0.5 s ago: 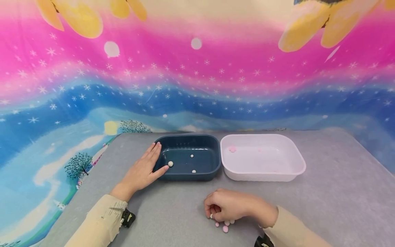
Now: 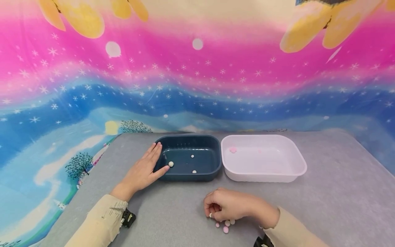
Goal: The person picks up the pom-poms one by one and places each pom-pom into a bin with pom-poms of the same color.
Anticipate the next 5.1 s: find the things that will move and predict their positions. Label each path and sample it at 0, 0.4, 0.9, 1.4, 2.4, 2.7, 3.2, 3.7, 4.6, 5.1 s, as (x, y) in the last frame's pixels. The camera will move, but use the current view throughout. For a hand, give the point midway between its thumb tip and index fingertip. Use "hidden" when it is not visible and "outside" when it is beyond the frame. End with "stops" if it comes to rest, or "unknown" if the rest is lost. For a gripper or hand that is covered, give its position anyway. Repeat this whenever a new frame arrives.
small white pom-pom: (211, 215) (211, 214) (212, 205) (213, 202) (210, 189) (210, 185) (207, 179) (206, 172) (207, 163) (209, 161)
right hand: (214, 218) (213, 217) (214, 208) (214, 204) (211, 191) (210, 187) (208, 181) (208, 174) (208, 164) (209, 162)

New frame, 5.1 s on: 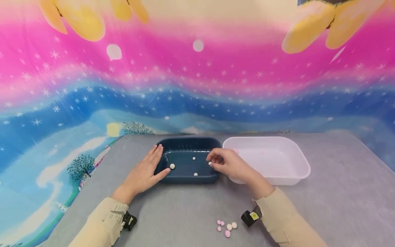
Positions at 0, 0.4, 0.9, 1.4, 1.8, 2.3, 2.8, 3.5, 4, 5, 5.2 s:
right hand: (210, 164) (212, 164) (213, 163) (217, 166) (220, 169) (225, 177) (229, 187) (232, 197) (232, 205) (232, 219) (234, 223)

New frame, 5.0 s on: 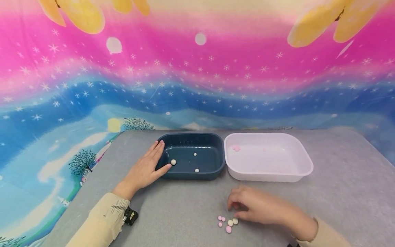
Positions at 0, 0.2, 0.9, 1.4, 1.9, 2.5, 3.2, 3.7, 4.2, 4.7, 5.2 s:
cream white pom-pom: (235, 221) (235, 221) (235, 222) (236, 222) (237, 216) (236, 212) (231, 209) (229, 204) (226, 199) (222, 195) (220, 191)
right hand: (234, 216) (235, 220) (237, 226) (239, 226) (240, 221) (238, 217) (233, 212) (231, 208) (227, 203) (224, 198) (221, 193)

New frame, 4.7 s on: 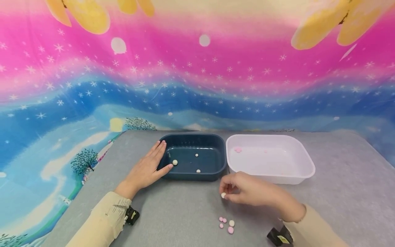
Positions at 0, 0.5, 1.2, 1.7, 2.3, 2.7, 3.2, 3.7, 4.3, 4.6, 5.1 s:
cream white pom-pom: (223, 196) (222, 191) (211, 180) (209, 173) (209, 163) (209, 162) (202, 172) stops
right hand: (225, 199) (223, 194) (213, 183) (209, 175) (210, 165) (212, 160) (213, 160) (214, 162) (223, 168) (228, 172) (232, 177)

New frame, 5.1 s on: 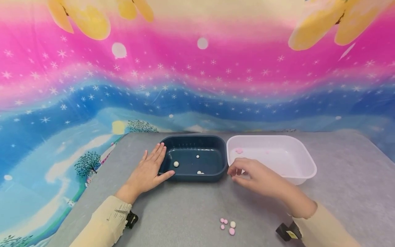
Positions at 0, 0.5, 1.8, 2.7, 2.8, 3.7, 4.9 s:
right hand: (232, 178) (235, 185) (234, 212) (233, 225) (234, 225) (235, 229) (231, 225)

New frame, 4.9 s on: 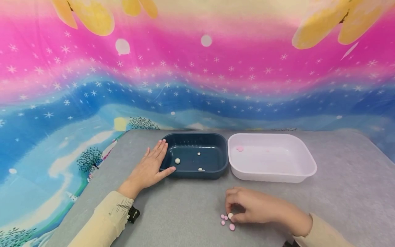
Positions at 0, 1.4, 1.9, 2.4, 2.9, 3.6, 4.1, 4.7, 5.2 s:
cream white pom-pom: (231, 215) (226, 204) (225, 195) (226, 185) (226, 177) (222, 168) (221, 165) (218, 161) (217, 160)
right hand: (232, 221) (227, 208) (226, 199) (227, 189) (227, 180) (224, 170) (222, 167) (219, 163) (218, 162)

